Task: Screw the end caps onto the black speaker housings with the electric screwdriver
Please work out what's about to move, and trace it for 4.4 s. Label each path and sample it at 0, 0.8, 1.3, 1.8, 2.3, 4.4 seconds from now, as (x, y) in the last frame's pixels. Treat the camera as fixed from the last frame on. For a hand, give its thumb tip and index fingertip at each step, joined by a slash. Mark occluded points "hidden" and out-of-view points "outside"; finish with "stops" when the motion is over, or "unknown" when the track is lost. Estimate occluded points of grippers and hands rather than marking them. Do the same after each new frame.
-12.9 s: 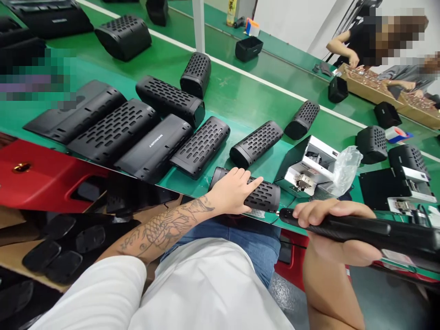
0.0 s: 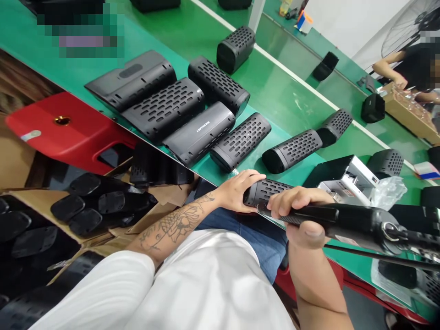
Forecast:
black electric screwdriver: (337, 221) (422, 269) (412, 210) outside (407, 242) (372, 227)
black perforated speaker housing: (272, 195) (276, 205) (272, 219) (272, 189) (272, 189) (272, 192)
left hand: (256, 210)/(266, 177) (254, 222)/(256, 189) (264, 235)/(289, 239) (274, 207)/(291, 184) (274, 207)/(292, 184) (262, 205)/(277, 179)
right hand: (307, 227)/(294, 207) (399, 270)/(358, 235) (401, 193)/(393, 201) outside/(417, 242) (384, 239)/(362, 226) (343, 229)/(330, 215)

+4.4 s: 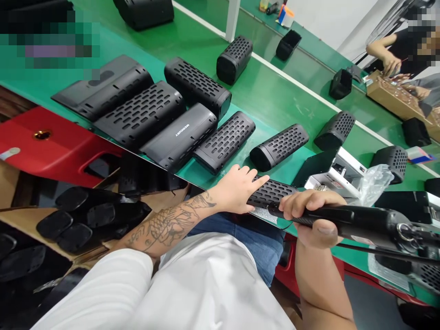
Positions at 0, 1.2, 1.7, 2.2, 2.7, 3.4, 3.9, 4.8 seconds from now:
black electric screwdriver: (347, 223) hidden (401, 207) (395, 240) (311, 211) (289, 214) outside (387, 221)
black perforated speaker housing: (261, 192) (275, 197) (271, 196) (270, 193) (256, 192) (259, 192) (309, 166) (322, 102)
left hand: (252, 205)/(266, 177) (257, 205)/(270, 185) (241, 206)/(247, 168) (243, 206)/(248, 169) (246, 209)/(250, 170) (244, 208)/(250, 175) (248, 185)/(242, 139) (300, 118)/(289, 105)

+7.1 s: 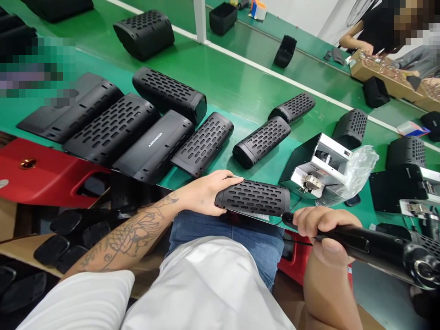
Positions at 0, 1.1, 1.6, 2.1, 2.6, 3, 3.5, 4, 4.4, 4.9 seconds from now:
black electric screwdriver: (364, 245) (383, 218) (335, 245) (321, 246) (313, 223) (311, 230) (364, 217) (382, 188) (315, 243) (263, 226)
left hand: (221, 209)/(246, 180) (231, 210)/(231, 176) (231, 211)/(233, 177) (232, 211)/(234, 178) (232, 211)/(234, 178) (232, 212)/(234, 178) (232, 211)/(232, 179) (233, 211)/(229, 180) (235, 212)/(232, 180) (236, 211)/(235, 181)
right hand: (323, 242)/(320, 232) (397, 211)/(387, 204) (327, 257)/(319, 234) (293, 246)/(288, 230) (275, 223)/(282, 216) (267, 239)/(270, 225) (347, 208)/(336, 203) (364, 175)/(358, 188) (312, 279)/(294, 228) (222, 236)/(230, 219)

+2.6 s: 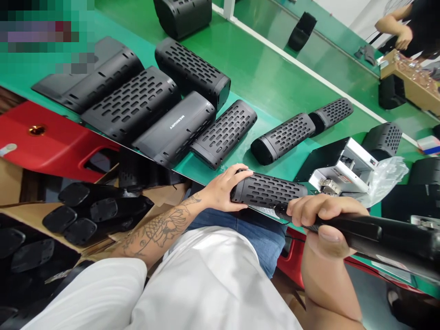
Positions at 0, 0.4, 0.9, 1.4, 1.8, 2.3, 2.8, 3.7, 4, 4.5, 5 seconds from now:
black electric screwdriver: (368, 235) (364, 241) (418, 235) (421, 204) (384, 259) (322, 232) (313, 235) outside outside (407, 249) (395, 235)
black perforated speaker housing: (269, 192) (270, 192) (268, 192) (269, 189) (269, 190) (265, 188) (266, 189) (271, 204) (264, 185) stops
left hand: (244, 205)/(253, 173) (244, 206)/(253, 172) (243, 204)/(250, 173) (245, 204)/(248, 173) (247, 206)/(250, 174) (248, 206)/(252, 176) (249, 207)/(252, 176) (263, 220)/(291, 196) (269, 203)/(278, 172) stops
right hand: (318, 228)/(321, 220) (305, 242)/(308, 228) (400, 223)/(379, 214) (404, 188)/(389, 200) (386, 298)/(349, 238) (265, 234)/(271, 217) (254, 247)/(259, 228) outside/(418, 215) (434, 282)/(412, 252) (357, 237)/(354, 230) (342, 226)/(349, 226)

